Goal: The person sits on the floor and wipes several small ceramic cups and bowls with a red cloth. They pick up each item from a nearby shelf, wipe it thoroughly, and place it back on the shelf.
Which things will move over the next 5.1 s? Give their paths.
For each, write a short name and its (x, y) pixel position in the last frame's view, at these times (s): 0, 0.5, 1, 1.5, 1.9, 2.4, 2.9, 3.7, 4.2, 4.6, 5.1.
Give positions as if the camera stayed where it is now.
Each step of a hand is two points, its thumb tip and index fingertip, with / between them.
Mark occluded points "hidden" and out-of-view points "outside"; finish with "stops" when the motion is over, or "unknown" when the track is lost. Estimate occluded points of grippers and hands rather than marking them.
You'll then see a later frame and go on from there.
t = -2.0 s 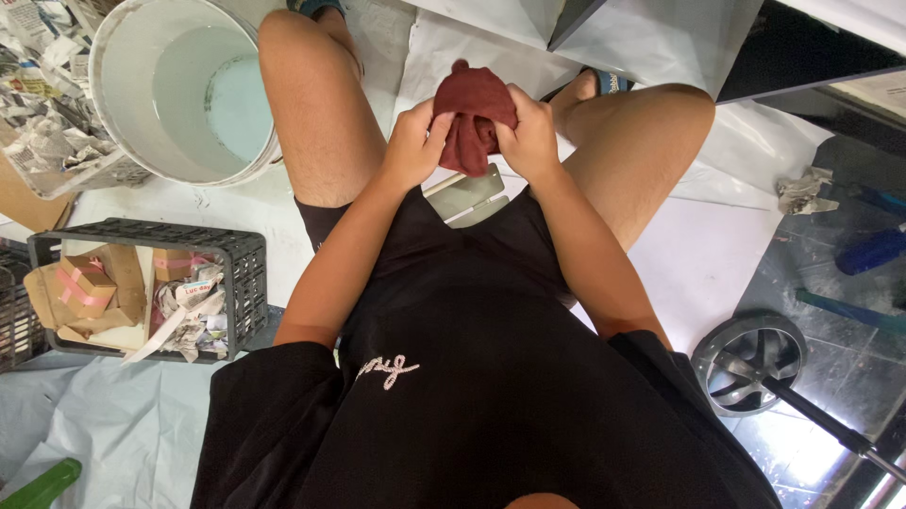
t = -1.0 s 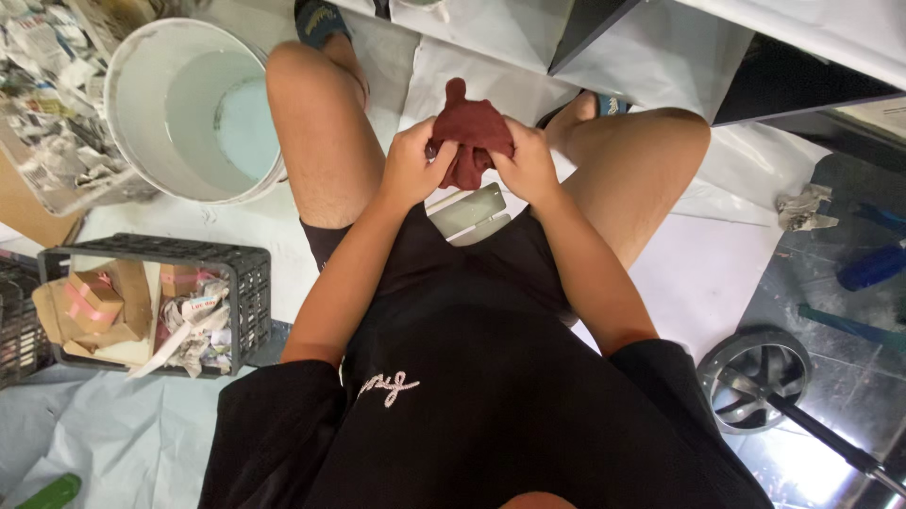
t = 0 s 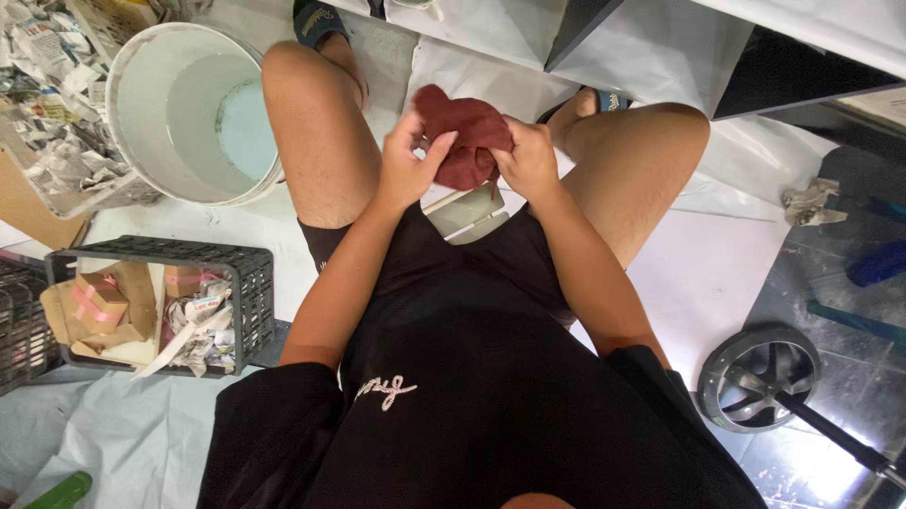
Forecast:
red cloth: (464, 136) (453, 130) (459, 136) (463, 136) (457, 130) (467, 140) (484, 147) (642, 189) (720, 213) (689, 242) (642, 229)
shallow white dish with dark rim: hidden hidden hidden hidden hidden hidden hidden (641, 178) (798, 31) (848, 6) outside
left hand: (451, 135)/(447, 120) (439, 118)/(428, 119) (451, 134)/(435, 117) (444, 136)/(437, 113) (454, 135)/(424, 139) (446, 129)/(441, 120) (464, 133)/(439, 137) (605, 176)/(581, 189) (691, 30)/(686, 92) outside/(735, 69) outside/(738, 72)
right hand: (483, 135)/(485, 125) (479, 145)/(476, 117) (484, 138)/(478, 121) (487, 151)/(479, 116) (482, 141)/(492, 133) (486, 152)/(487, 129) (495, 156)/(527, 161) (689, 184)/(680, 174) (781, 235)/(754, 206) (729, 274)/(704, 235) (683, 244)/(663, 225)

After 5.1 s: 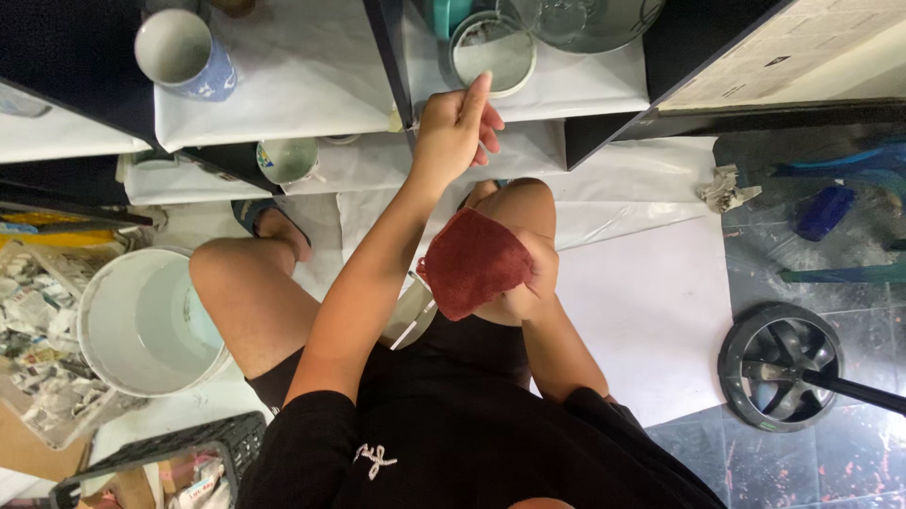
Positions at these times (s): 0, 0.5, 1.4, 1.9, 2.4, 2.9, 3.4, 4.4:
red cloth: (473, 263) (407, 250) (414, 202) (426, 175) (324, 242) (352, 230) (332, 251) (356, 246)
shallow white dish with dark rim: (491, 54) (466, 50) (466, 50) (466, 50) (466, 50) (466, 50) (466, 50) hidden
small dish with dark blue patterned outside: hidden hidden hidden (330, 147) (329, 270) (333, 237) (333, 251) (320, 253)
left hand: (482, 77)/(492, 128) (391, 218)/(399, 217) (375, 136)/(372, 125) (337, 201)/(332, 178) (327, 277)/(330, 276) (301, 258)/(307, 221) (311, 259)/(346, 227) (283, 253)/(326, 226)
right hand: (501, 263)/(494, 253) (431, 253)/(423, 239) (431, 194)/(426, 180) (454, 159)/(426, 155) (357, 286)/(319, 245) (357, 252)/(350, 241) (344, 277)/(326, 262) (357, 242)/(360, 216)

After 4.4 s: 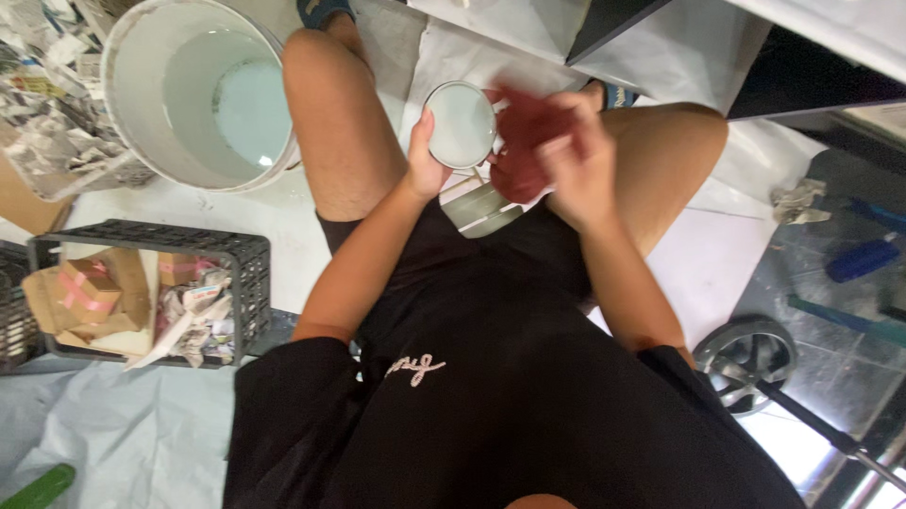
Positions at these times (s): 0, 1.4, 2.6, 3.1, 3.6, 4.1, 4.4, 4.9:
red cloth: (529, 139) (428, 127) (522, 125) (547, 132) (431, 122) (438, 132) (430, 148) (460, 161)
small dish with dark blue patterned outside: (460, 124) hidden (470, 152) (438, 133) (434, 124) (430, 115) (428, 111) (433, 134)
left hand: (424, 105)/(480, 97) (417, 151)/(438, 102) (446, 114)/(490, 109) (422, 99)/(458, 110) (439, 114)/(465, 100) (432, 110)/(459, 98) (410, 102)/(448, 94) (411, 122)/(468, 91)
right hand: (540, 135)/(549, 107) (441, 187)/(399, 120) (526, 158)/(533, 107) (630, 110)/(605, 92) (450, 189)/(461, 182) (454, 130)/(443, 93) (437, 190)/(417, 147) (482, 151)/(470, 111)

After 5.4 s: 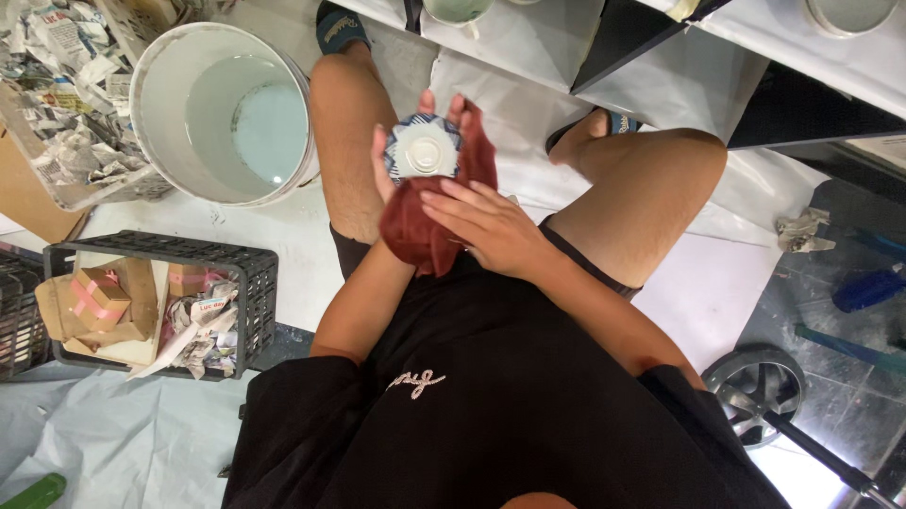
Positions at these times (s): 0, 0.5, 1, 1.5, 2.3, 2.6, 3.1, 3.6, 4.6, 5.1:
red cloth: (432, 219) (492, 231) (457, 247) (497, 213) (485, 206) (506, 179) (493, 183) (504, 172) (552, 129) (441, 149)
small dish with dark blue patterned outside: (423, 153) (464, 203) (453, 186) (479, 225) (484, 185) (486, 171) (478, 160) (483, 170) (435, 148) (434, 147)
left hand: (386, 131)/(435, 103) (439, 183)/(484, 144) (406, 158)/(458, 144) (452, 200)/(482, 148) (467, 185)/(499, 149) (509, 188)/(489, 123) (497, 182)/(485, 120) (484, 158)/(477, 124) (404, 155)/(440, 110) (415, 148)/(444, 131)
right hand: (465, 236)/(429, 207) (516, 199)/(503, 164) (476, 257)/(453, 228) (515, 180)/(500, 144) (505, 161)/(494, 126) (507, 155)/(519, 124) (491, 187)/(494, 157) (509, 170)/(504, 148) (561, 142)/(567, 127) (415, 221)/(403, 177)

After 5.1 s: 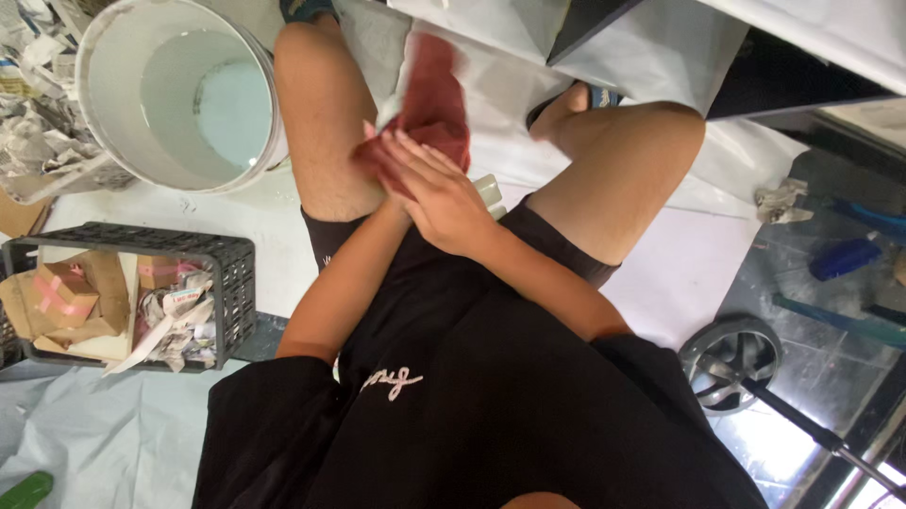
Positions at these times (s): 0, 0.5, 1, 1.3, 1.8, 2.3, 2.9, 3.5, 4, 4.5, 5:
red cloth: (426, 120) (452, 114) (444, 120) (542, 97) (423, 136) (454, 154) (466, 125) (473, 138) (495, 122) (641, 154) (671, 165)
small dish with dark blue patterned outside: (420, 117) (419, 116) (414, 121) (428, 119) hidden hidden hidden hidden hidden (623, 84) hidden
left hand: (402, 119)/(432, 100) (382, 119)/(438, 93) (382, 110)/(438, 91) (378, 100)/(450, 99) (420, 118)/(459, 107) (483, 153)/(475, 126) (472, 144)/(463, 116) (477, 159)/(490, 144) (497, 146)/(494, 140) (607, 91)/(585, 125) (637, 60)/(637, 69)
right hand: (400, 198)/(386, 151) (442, 170)/(429, 122) (458, 183)/(428, 157) (580, 95)/(551, 88) (438, 174)/(420, 130) (477, 143)/(482, 132) (487, 143)/(492, 115) (506, 133)/(501, 118) (531, 127)/(536, 105) (726, 166)/(702, 136) (729, 169)/(704, 134)

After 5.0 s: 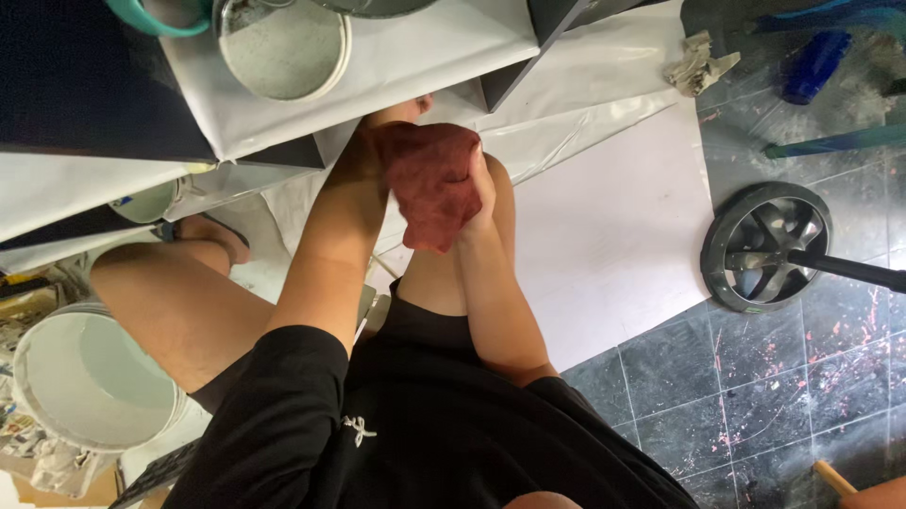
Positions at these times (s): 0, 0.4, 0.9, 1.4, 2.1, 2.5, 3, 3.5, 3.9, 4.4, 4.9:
red cloth: (430, 178) (425, 182) (341, 225) (315, 235) (321, 219) (324, 213) (329, 223) (281, 187) (182, 259) (205, 239) (236, 261)
white bowl with light blue rim: hidden hidden hidden hidden hidden hidden (231, 163) (264, 251) (215, 289) (244, 257) (255, 242)
left hand: (416, 62)/(424, 68) (449, 80)/(454, 98) (261, 199)/(275, 198) (212, 178)/(200, 175) (274, 93)/(287, 95) (246, 108)/(274, 112) (239, 195)/(252, 191) (234, 265)/(265, 278) (183, 297)/(196, 257) (223, 266)/(244, 261) (226, 257)/(265, 257)
right hand: (480, 145)/(441, 131) (465, 150)/(432, 130) (365, 206)/(349, 189) (316, 196)/(303, 198) (330, 182)/(317, 192) (334, 176)/(320, 174) (335, 186)/(319, 177) (304, 205)/(299, 182) (234, 327)/(206, 290) (256, 291)/(233, 258) (284, 308)/(263, 285)

